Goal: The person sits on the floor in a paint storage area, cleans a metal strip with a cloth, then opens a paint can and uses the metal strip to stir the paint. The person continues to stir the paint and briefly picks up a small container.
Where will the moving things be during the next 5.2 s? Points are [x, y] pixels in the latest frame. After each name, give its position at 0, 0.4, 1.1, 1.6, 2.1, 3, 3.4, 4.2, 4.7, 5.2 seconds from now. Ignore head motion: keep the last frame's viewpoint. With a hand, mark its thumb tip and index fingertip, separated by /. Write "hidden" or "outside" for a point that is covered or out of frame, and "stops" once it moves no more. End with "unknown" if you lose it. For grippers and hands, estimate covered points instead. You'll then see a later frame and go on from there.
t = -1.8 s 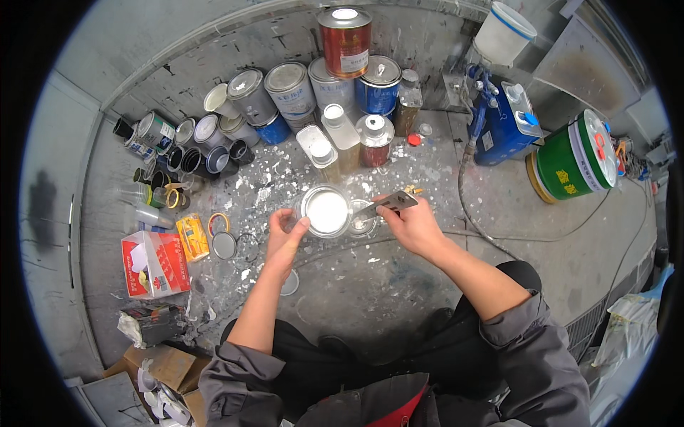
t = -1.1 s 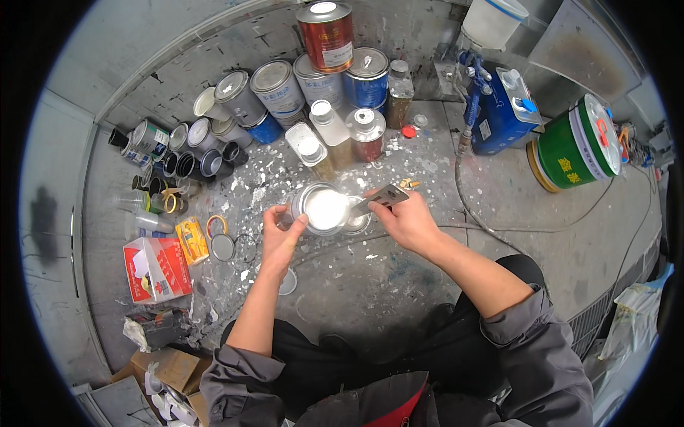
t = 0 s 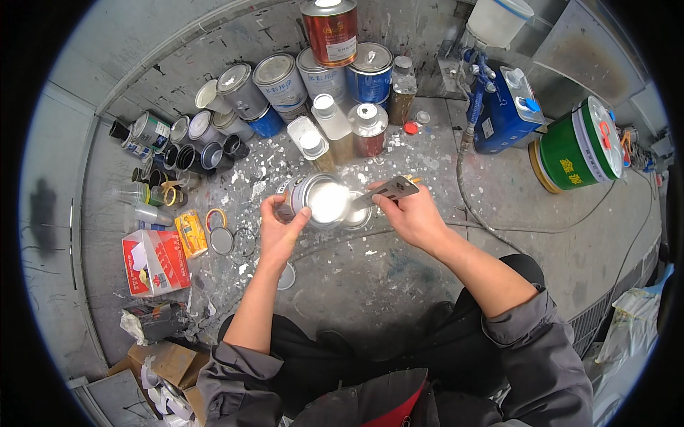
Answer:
slotted metal stirring strip: [385, 192] [386, 192] [412, 198] [426, 219] [393, 248] [389, 296] [396, 256] [405, 211] [415, 180] [401, 160]
left hand: [307, 210]/[283, 198] [307, 209]/[283, 198] [296, 210]/[285, 203] [300, 212]/[286, 205] [303, 213]/[288, 206] [308, 206]/[290, 202] [307, 212]/[292, 203] [289, 211]/[281, 208] [279, 212]/[282, 205] [270, 213]/[276, 205]
right hand: [378, 198]/[371, 188] [380, 200]/[375, 191] [404, 203]/[396, 189] [420, 226]/[410, 207] [387, 248]/[366, 233] [399, 311]/[368, 287] [386, 254]/[369, 242] [406, 217]/[396, 203] [438, 178]/[422, 160] [436, 156]/[420, 135]

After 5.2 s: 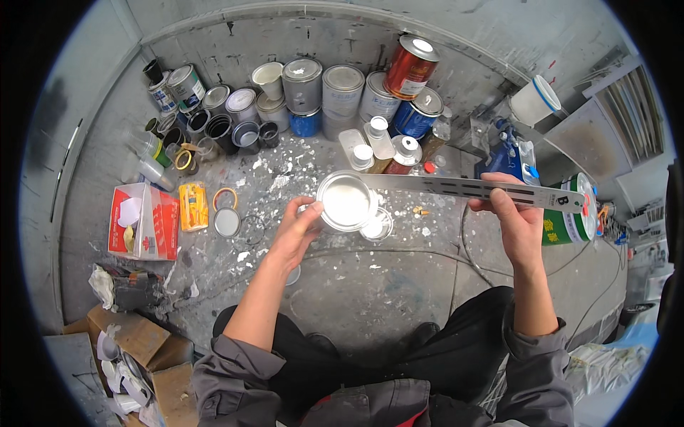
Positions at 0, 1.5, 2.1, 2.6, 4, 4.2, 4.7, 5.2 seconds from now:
open silver can of white paint: [345, 202] [328, 181] [332, 188] [332, 186] stops
slotted metal stirring strip: [470, 189] [433, 212] [437, 142] [437, 167] [457, 179] [455, 179] [452, 178] [461, 212]
left hand: [317, 205]/[313, 201] [307, 192]/[296, 189] [316, 199]/[298, 188] [312, 196]/[301, 190] stops
right hand: [497, 192]/[484, 176] [463, 222]/[454, 216] [453, 149]/[456, 133] [434, 179]/[435, 161] [484, 195]/[475, 181] [480, 194]/[471, 179] [479, 189]/[470, 173] [443, 219]/[430, 200]

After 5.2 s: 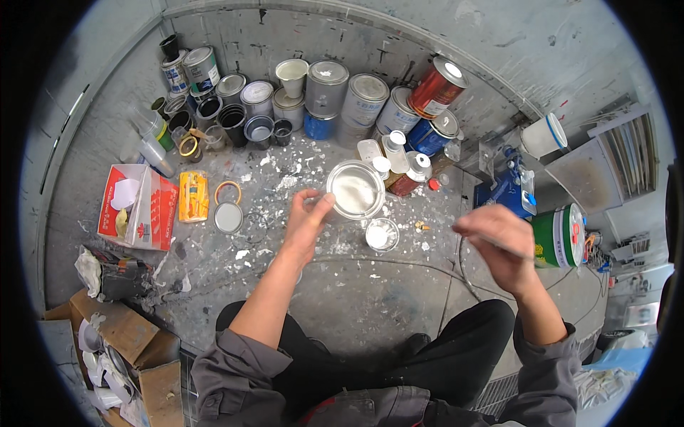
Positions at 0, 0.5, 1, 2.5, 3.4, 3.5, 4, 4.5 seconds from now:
open silver can of white paint: [354, 190] [353, 192] [348, 184] [301, 175] stops
slotted metal stirring strip: [486, 236] [484, 219] [471, 210] [397, 222] [407, 225] [415, 229] stops
left hand: [331, 198]/[317, 193] [328, 197]/[316, 192] [324, 194]/[311, 188] [280, 182]/[282, 190] [329, 264]/[331, 262] [301, 245]/[303, 239] [113, 206]/[114, 200] [129, 205]/[128, 209]
right hand: [468, 240]/[462, 223] [498, 235]/[494, 218] [490, 217]/[484, 203] [373, 219]/[365, 205] [405, 230]/[403, 224] [418, 230]/[414, 225] [426, 223]/[424, 216] [428, 220]/[427, 217]

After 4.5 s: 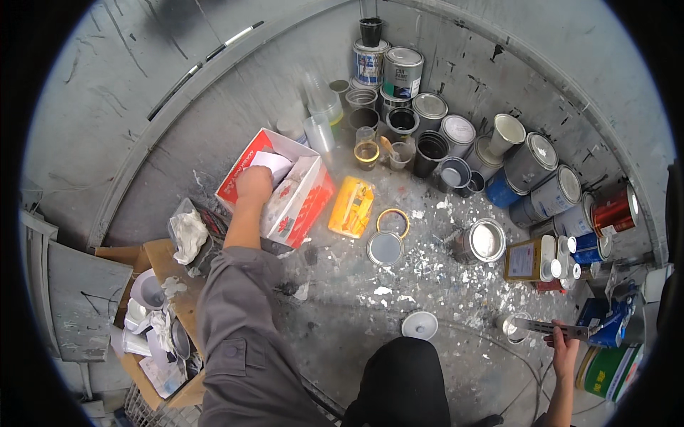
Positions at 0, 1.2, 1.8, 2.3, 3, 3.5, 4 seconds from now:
slotted metal stirring strip: [547, 328] [550, 329] [542, 319] [547, 315] [553, 311] [550, 324] [585, 311]
clear plastic mixing cup: [513, 328] [513, 328] [513, 328] [513, 328] [499, 317] [508, 315] [547, 340]
white paper cone strainer: [271, 165] [268, 172] [445, 123] hidden hidden hidden hidden
left hand: [269, 178]/[266, 181] [276, 181]/[273, 183] [409, 169]/[412, 149] unknown
right hand: [557, 329]/[556, 324] [558, 330]/[556, 325] [540, 321]/[538, 314] [541, 321]/[536, 318] [552, 312]/[548, 320] [551, 323]/[543, 328] [610, 349]/[609, 341]

